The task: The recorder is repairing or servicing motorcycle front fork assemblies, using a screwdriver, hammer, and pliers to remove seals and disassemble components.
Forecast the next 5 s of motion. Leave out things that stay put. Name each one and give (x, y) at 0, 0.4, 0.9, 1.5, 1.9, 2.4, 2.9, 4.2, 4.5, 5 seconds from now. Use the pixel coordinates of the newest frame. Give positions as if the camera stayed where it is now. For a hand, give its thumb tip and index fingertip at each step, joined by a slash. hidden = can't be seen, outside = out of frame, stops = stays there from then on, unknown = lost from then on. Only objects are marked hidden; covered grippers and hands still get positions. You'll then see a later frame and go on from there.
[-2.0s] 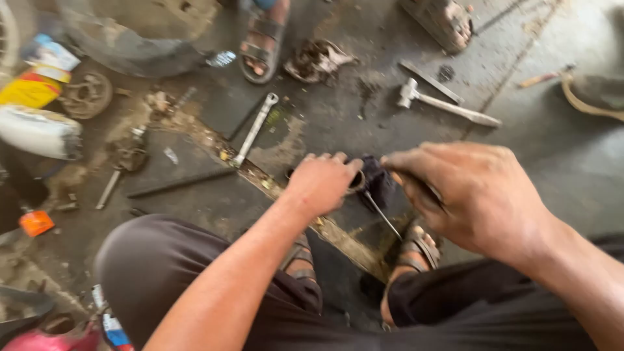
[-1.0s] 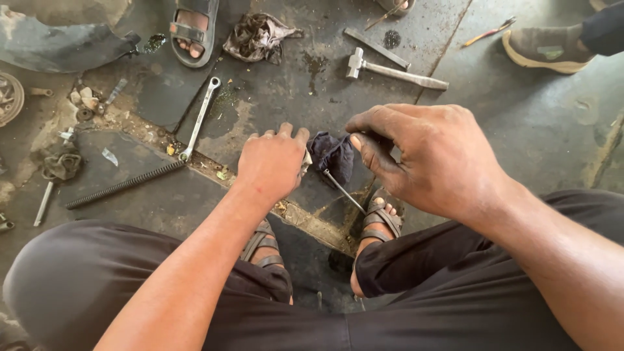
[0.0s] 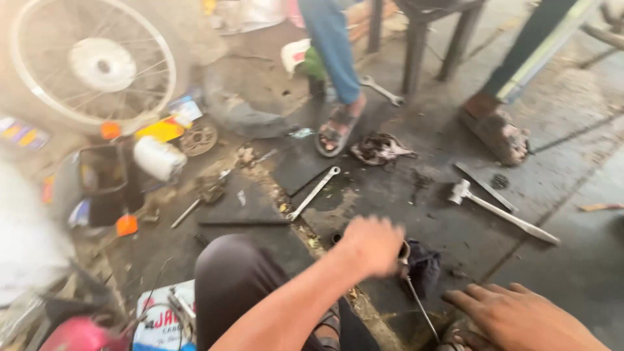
metal fork outer tube: (402, 255) (392, 257) (392, 257) (392, 257) (392, 257) (392, 257) (392, 257) (409, 250) (410, 244) (415, 244)
green-handled screwdriver: hidden (379, 61) (443, 152) (506, 236) (441, 217) (436, 218) (437, 219) (454, 271) (454, 267) (449, 265)
left hand: (389, 263)/(387, 234) (396, 119)/(376, 114) (431, 191)/(439, 196) (439, 264)/(443, 265) (407, 190)/(409, 193) (393, 185)/(392, 188) (396, 187)/(396, 190) (419, 275)/(415, 243) (426, 268)/(412, 243) (424, 264)/(412, 232)
right hand: (462, 338)/(450, 291) (451, 266)/(458, 250) (500, 236)/(528, 199) (599, 213)/(575, 205) (506, 246)/(510, 244) (477, 250)/(470, 222) (479, 256)/(471, 226) (463, 290)/(467, 268) (465, 284)/(477, 275) (463, 286)/(460, 258)

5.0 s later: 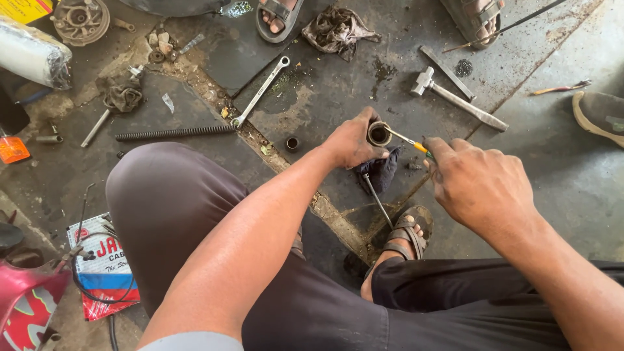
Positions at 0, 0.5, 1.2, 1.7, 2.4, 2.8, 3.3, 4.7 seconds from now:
metal fork outer tube: (379, 135) (380, 134) (380, 132) (379, 134) (373, 152) (376, 138) (382, 139) (357, 144)
green-handled screwdriver: (423, 149) (425, 144) (410, 140) (415, 153) (402, 156) (408, 144) (409, 145) (389, 140)
left hand: (387, 156)/(375, 123) (379, 148)/(378, 129) (381, 145)/(381, 123) (380, 149)/(382, 126) (367, 166)/(382, 145) (375, 153)/(380, 132) (379, 151)/(382, 120) (370, 155)/(365, 144)
right hand: (436, 168)/(433, 141) (436, 162)/(432, 138) (441, 170)/(417, 140) (431, 176)/(414, 141) (438, 177)/(407, 157) (432, 165)/(413, 138) (432, 167)/(406, 140) (398, 145)/(389, 136)

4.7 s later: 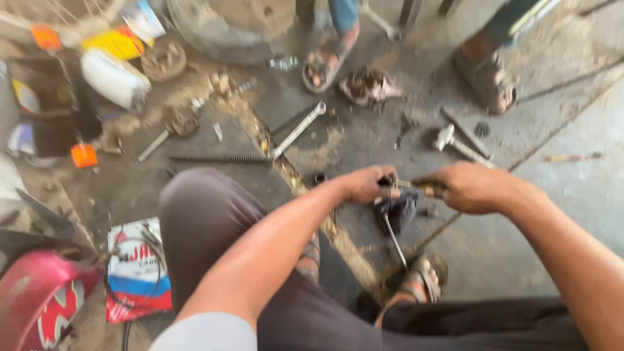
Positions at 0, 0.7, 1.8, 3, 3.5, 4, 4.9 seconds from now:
metal fork outer tube: (386, 183) (363, 147) (386, 155) hidden hidden hidden (398, 179)
green-handled screwdriver: (419, 185) (392, 154) (401, 162) hidden hidden hidden (476, 182)
left hand: (398, 195)/(394, 185) (374, 159)/(368, 145) (388, 170)/(397, 155) unknown
right hand: (428, 191)/(419, 182) (399, 164)/(396, 160) (407, 175)/(398, 159) unknown

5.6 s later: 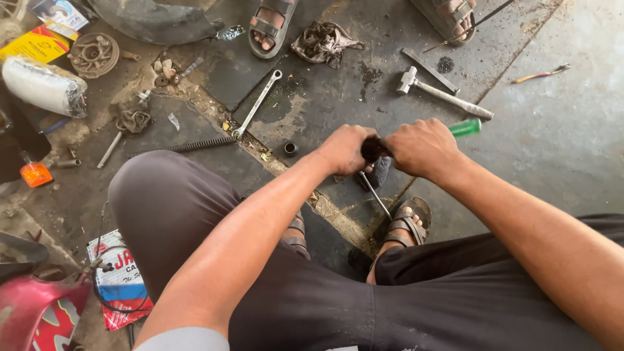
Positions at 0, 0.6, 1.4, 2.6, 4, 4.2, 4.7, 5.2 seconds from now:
metal fork outer tube: (371, 149) (371, 155) (360, 154) (368, 155) hidden hidden hidden (349, 168)
green-handled screwdriver: (453, 131) (451, 138) hidden (371, 188) stops
large open-end wrench: hidden hidden hidden hidden outside outside (337, 86) (386, 171)
left hand: (369, 166)/(373, 144) (369, 170)/(365, 147) (358, 151)/(360, 130) (368, 177)/(375, 144) unknown
right hand: (397, 147)/(403, 159) (394, 156)/(393, 159) (372, 170)/(377, 133) (403, 162)/(417, 133) outside (334, 3)/outside (349, 81)/(344, 82) (408, 197)/(412, 177)

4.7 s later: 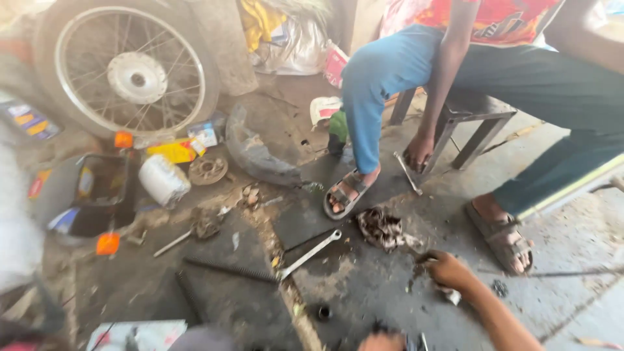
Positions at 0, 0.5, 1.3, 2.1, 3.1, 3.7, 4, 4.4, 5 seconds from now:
metal fork outer tube: hidden (411, 350) (399, 348) (398, 347) (400, 347) outside outside outside outside
large open-end wrench: (419, 268) outside outside outside outside outside outside outside outside
metal hammer: (451, 294) (451, 294) (451, 294) (451, 294) (451, 294) (451, 294) outside (492, 349) outside
left hand: outside/(401, 345) outside/(414, 347) outside/(400, 338) outside/(399, 341) outside/(402, 341) (379, 333)/(377, 329) (361, 346)/(356, 347) (355, 338)/(348, 326) (366, 333)/(364, 327)
right hand: (426, 263)/(420, 261) outside outside outside outside outside (480, 350)/(493, 330) (491, 336)/(503, 332) outside

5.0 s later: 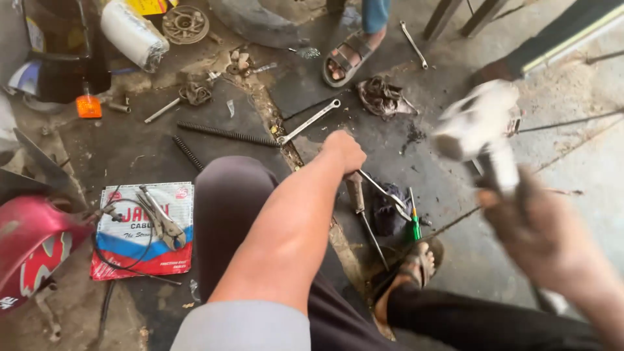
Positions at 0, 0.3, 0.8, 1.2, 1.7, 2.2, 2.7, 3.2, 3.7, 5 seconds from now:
metal fork outer tube: (355, 190) (358, 185) (361, 193) (358, 186) (361, 183) (360, 185) (355, 181) (350, 178) (351, 181) (349, 175)
large open-end wrench: (378, 188) (373, 178) (374, 187) (378, 177) (379, 172) (379, 176) (371, 169) (367, 170) (367, 176) (362, 166)
metal hammer: (504, 175) (443, 216) (438, 227) (458, 192) (493, 189) (528, 170) (543, 151) (501, 159) (446, 178) (451, 189)
left hand: (352, 165)/(349, 162) (346, 164)/(345, 160) (349, 163)/(347, 161) (349, 159)/(349, 159) (348, 156)/(349, 156) (347, 157)/(347, 157) (340, 159)/(337, 156) (344, 170)/(334, 155) (340, 157)/(339, 151) (335, 156)/(334, 152)
right hand: (482, 191)/(490, 186) (446, 233)/(461, 223) (448, 248)/(462, 235) (449, 225)/(475, 208) (502, 241)/(493, 211) (489, 228)/(486, 203) (453, 208)/(486, 209) (446, 215)/(472, 213) (467, 222)/(459, 199) (437, 238)/(447, 220)

